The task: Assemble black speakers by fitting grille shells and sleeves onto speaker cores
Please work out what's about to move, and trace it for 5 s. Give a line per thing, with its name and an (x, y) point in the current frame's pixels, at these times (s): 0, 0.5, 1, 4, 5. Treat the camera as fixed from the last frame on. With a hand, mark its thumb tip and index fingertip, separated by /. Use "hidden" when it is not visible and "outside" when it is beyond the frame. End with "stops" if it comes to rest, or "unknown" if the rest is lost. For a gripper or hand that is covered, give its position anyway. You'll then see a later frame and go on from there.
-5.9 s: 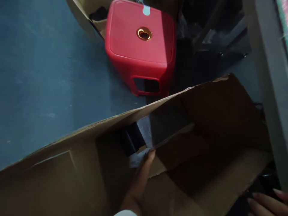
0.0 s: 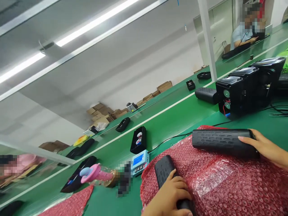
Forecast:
black speaker grille shell: (171, 182) (159, 192) (131, 172) (131, 157) (138, 154)
black speaker grille shell: (224, 143) (218, 143) (217, 142) (164, 131) (167, 133)
left hand: outside/(196, 207) (168, 199)/(153, 171) (118, 181)/(137, 151) (116, 179)/(148, 139) (120, 162)/(151, 133)
right hand: (239, 134)/(240, 132) (224, 150)/(212, 130) (220, 151)/(206, 128) (176, 119)/(148, 137) (171, 118)/(155, 131)

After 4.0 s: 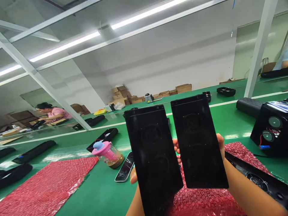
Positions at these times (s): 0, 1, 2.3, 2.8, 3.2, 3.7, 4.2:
black speaker grille shell: (154, 157) (161, 156) (160, 156) (167, 155) (141, 152) hidden hidden
black speaker grille shell: (199, 143) (201, 146) (195, 145) (185, 152) (173, 161) (254, 139) (259, 155)
black speaker grille shell: (259, 180) (259, 180) (259, 180) (259, 180) (259, 180) (259, 180) (239, 206)
left hand: (136, 178)/(173, 143) (143, 159)/(177, 137) (149, 193)/(165, 173) (197, 200)/(185, 144) (184, 159)/(185, 162) outside/(244, 201) outside/(233, 209)
right hand: (220, 135)/(177, 141) (209, 129)/(186, 138) (212, 162)/(189, 138) unknown

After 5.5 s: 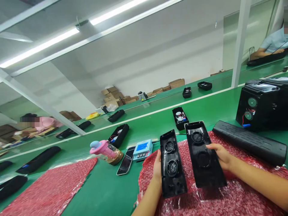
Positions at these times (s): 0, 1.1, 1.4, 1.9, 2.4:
black speaker grille shell: (172, 164) (179, 161) (179, 161) (181, 166) (192, 166)
black speaker grille shell: (204, 155) (202, 158) (201, 157) (195, 161) (201, 163)
left hand: (164, 149)/(174, 154) (166, 156)/(179, 156) (168, 157)/(177, 158) (179, 163)/(183, 153) (185, 176)/(180, 159)
right hand: (203, 147)/(199, 156) (204, 144)/(195, 147) (205, 142)/(193, 154) (200, 164)/(192, 148) (203, 182)/(193, 145)

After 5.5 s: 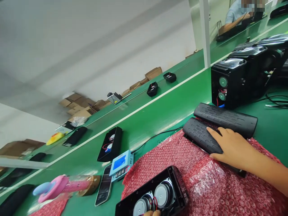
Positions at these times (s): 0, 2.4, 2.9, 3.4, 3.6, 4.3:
black speaker grille shell: (212, 143) hidden outside (153, 208) stops

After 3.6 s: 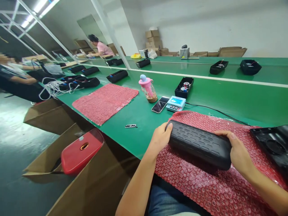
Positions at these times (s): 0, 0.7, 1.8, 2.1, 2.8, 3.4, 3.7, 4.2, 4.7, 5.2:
black speaker grille shell: (199, 142) (199, 142) (200, 140) (200, 142) (201, 136) (200, 132) (202, 133) (199, 138) (197, 143) (197, 142)
black speaker core with drivers: (196, 161) (196, 161) (196, 161) (196, 161) (198, 150) (196, 146) (195, 150) (195, 155) (194, 160) (194, 158)
black speaker core with drivers: (184, 87) (184, 87) (184, 87) (184, 87) (184, 87) (197, 89) (201, 93) (210, 95) (221, 105) (219, 121)
left hand: (171, 123)/(174, 124) (172, 123)/(174, 126) (203, 135)/(199, 129) (202, 138)/(200, 127) (188, 138)/(200, 121) (187, 135)/(200, 120) (185, 140)/(199, 122) (180, 153)/(198, 128) (181, 155)/(196, 131) (181, 154)/(195, 132)
right hand: (229, 132)/(216, 135) (225, 134)/(217, 135) (255, 117)/(241, 108) (200, 133)/(200, 124) (201, 121)/(198, 126) (204, 94)/(202, 89) (200, 98)/(202, 94) (200, 92)/(207, 93) (207, 96)/(213, 103) (206, 111)/(211, 119)

